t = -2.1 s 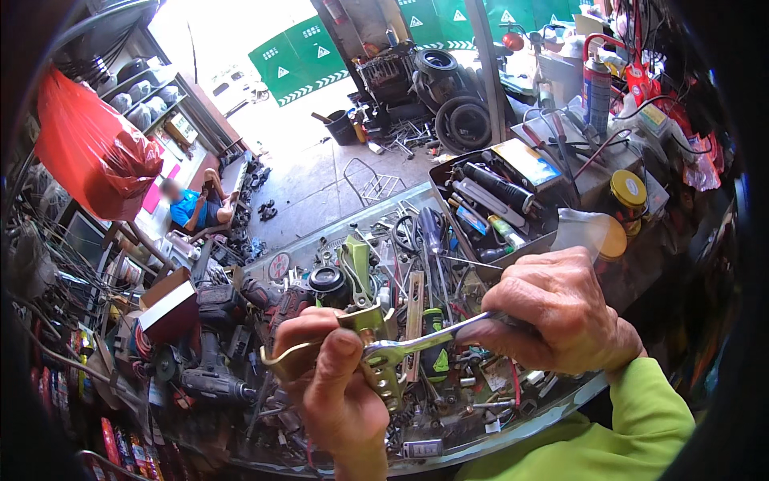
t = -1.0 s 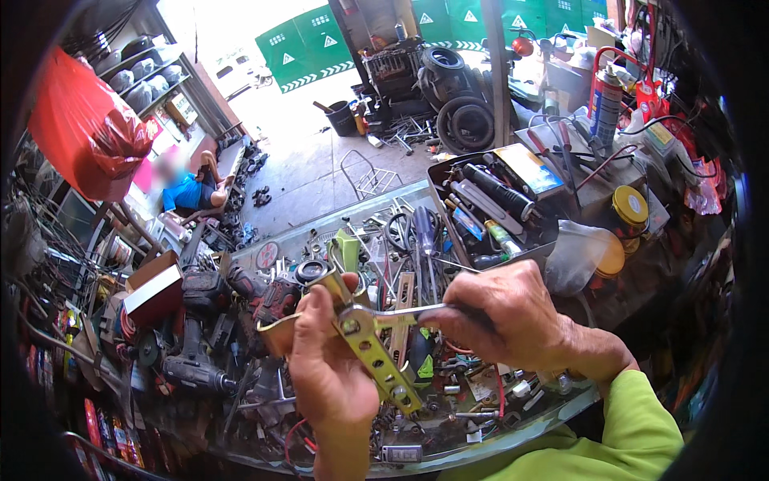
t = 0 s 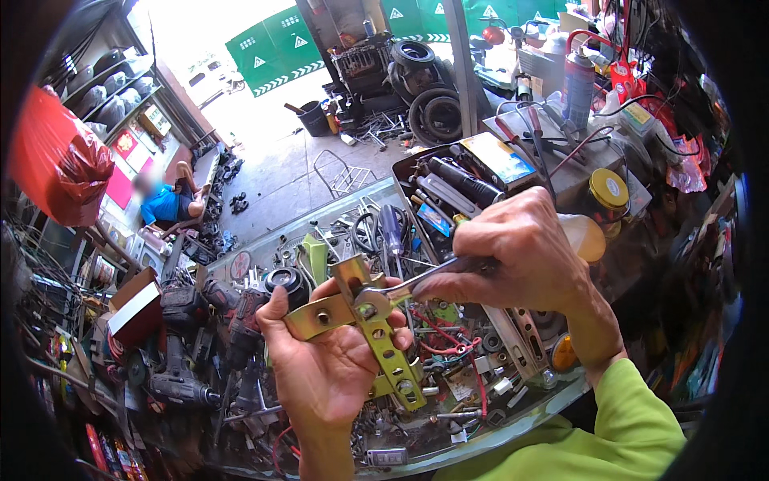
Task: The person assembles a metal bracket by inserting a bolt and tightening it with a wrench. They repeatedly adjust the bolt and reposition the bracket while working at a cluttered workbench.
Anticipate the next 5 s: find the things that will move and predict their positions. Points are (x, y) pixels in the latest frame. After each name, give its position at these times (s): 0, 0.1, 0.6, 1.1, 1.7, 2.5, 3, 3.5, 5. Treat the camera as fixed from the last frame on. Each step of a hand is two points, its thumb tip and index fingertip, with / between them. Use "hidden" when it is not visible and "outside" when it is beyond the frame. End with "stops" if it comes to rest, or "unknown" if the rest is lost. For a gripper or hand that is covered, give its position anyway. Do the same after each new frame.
brass-colored perforated metal bracket assembly: (375, 331) (373, 325) (335, 307) (319, 288) (363, 224) (405, 250) (435, 259) (414, 270) (421, 282)
silver open-end wrench: (427, 278) (424, 272) (482, 213) (374, 284) (459, 170) (483, 188) (515, 211) (486, 244) (480, 248)
left hand: (270, 292)/(350, 266) (262, 293)/(342, 261) (231, 298)/(278, 250) (199, 308)/(249, 241) (244, 301)/(280, 225) (344, 273)/(346, 237) (337, 275)/(392, 264) (317, 278)/(391, 283) (314, 281)/(395, 263)
right hand: (430, 298)/(487, 264) (421, 297)/(470, 256) (434, 229)/(443, 241) (385, 323)/(380, 327) (449, 204)/(450, 212) (454, 234)/(456, 229) (488, 247)/(483, 249) (447, 298)/(477, 233) (491, 258)/(495, 256)

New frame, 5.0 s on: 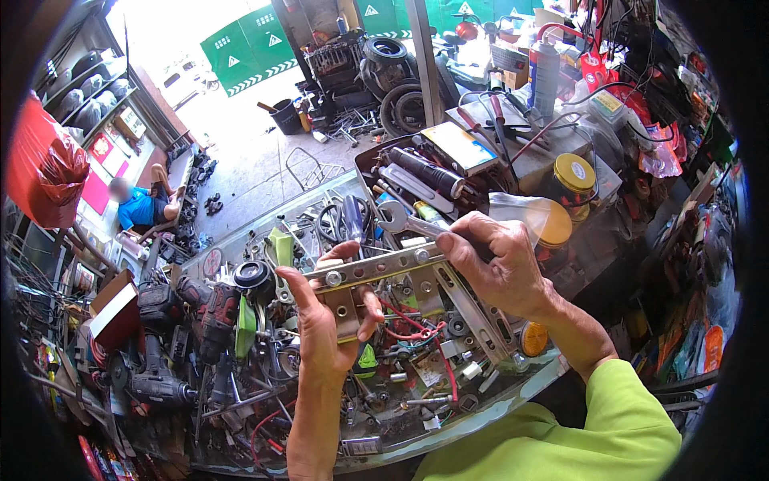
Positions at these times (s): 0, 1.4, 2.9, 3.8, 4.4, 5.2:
brass-colored perforated metal bracket assembly: (376, 267) (364, 276) (407, 308) (409, 311) (413, 316) (406, 312)
silver open-end wrench: (433, 231) (416, 264) (435, 285) (434, 286) (432, 291) (418, 288)
left hand: (273, 271)/(353, 251) (297, 263)/(359, 255) (345, 275)/(397, 273) (322, 269)/(392, 282) (334, 271)/(399, 285) (339, 268)/(378, 289)
right hand: (443, 240)/(450, 239) (421, 296)/(419, 224) (443, 291)/(454, 279) (444, 292)/(454, 281) (440, 298)/(452, 286) (424, 294)/(440, 283)

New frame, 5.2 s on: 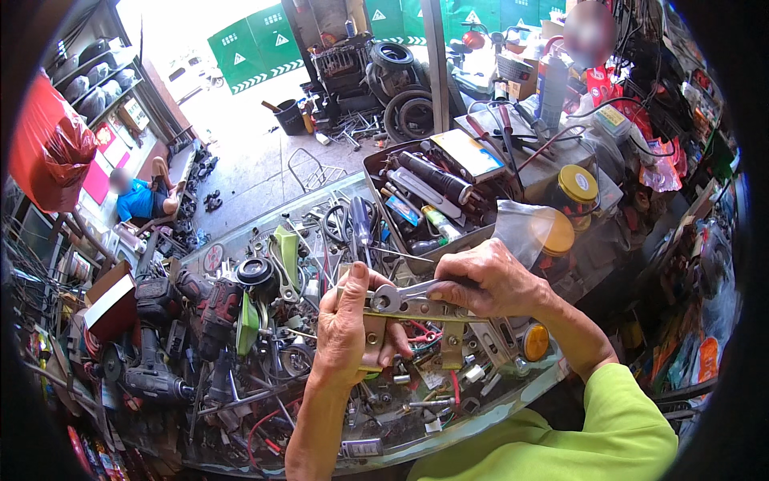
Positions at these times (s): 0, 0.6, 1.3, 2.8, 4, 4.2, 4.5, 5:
brass-colored perforated metal bracket assembly: (415, 313) (412, 309) (411, 307) (392, 291) (393, 333) (390, 340) (395, 346) (398, 360)
silver open-end wrench: (427, 290) (424, 290) (425, 287) (433, 307) (456, 319) (454, 326) (451, 332) (443, 340)
left hand: (351, 267)/(387, 289) (363, 271)/(385, 287) (353, 265)/(383, 284) (301, 300)/(361, 281) (265, 322)/(359, 322) (258, 323)/(357, 337) (266, 331)/(371, 340) (392, 368)/(408, 327)
right hand: (433, 296)/(448, 286) (433, 296)/(441, 286) (433, 300)/(422, 256) (422, 323)/(425, 300) (434, 348)/(418, 328) (436, 358)/(424, 341) (439, 364)/(427, 348) (442, 371)/(431, 346)

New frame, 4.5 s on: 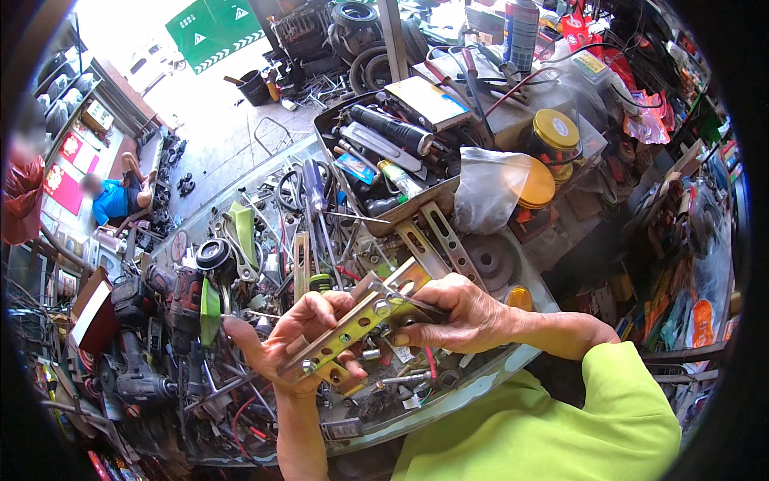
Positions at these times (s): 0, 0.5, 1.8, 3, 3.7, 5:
brass-colored perforated metal bracket assembly: (352, 325) (360, 339) (356, 335) (372, 352) (375, 345) (384, 349)
silver open-end wrench: (415, 304) (408, 312) (423, 291) stops
left hand: (218, 321)/(326, 320) (352, 349)/(369, 300) (352, 334)/(366, 292) (379, 328)/(381, 313) (380, 322)/(381, 307) (398, 331)/(388, 287)
right hand: (402, 342)/(389, 324) (409, 349)/(396, 319) (418, 299)/(447, 292) (424, 310)/(451, 292) (422, 305)/(449, 288) (418, 306)/(447, 288)

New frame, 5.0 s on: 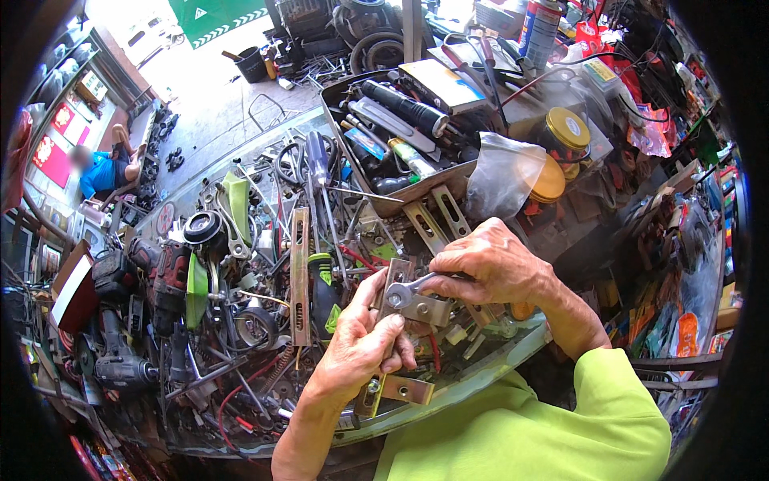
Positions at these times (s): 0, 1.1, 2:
silver open-end wrench: (433, 281) (425, 275) (418, 289)
left hand: (404, 317)/(393, 271) (399, 311)/(386, 264) (415, 332)/(387, 270)
right hand: (426, 292)/(455, 276) (420, 288)/(445, 273) (414, 301)/(442, 285)

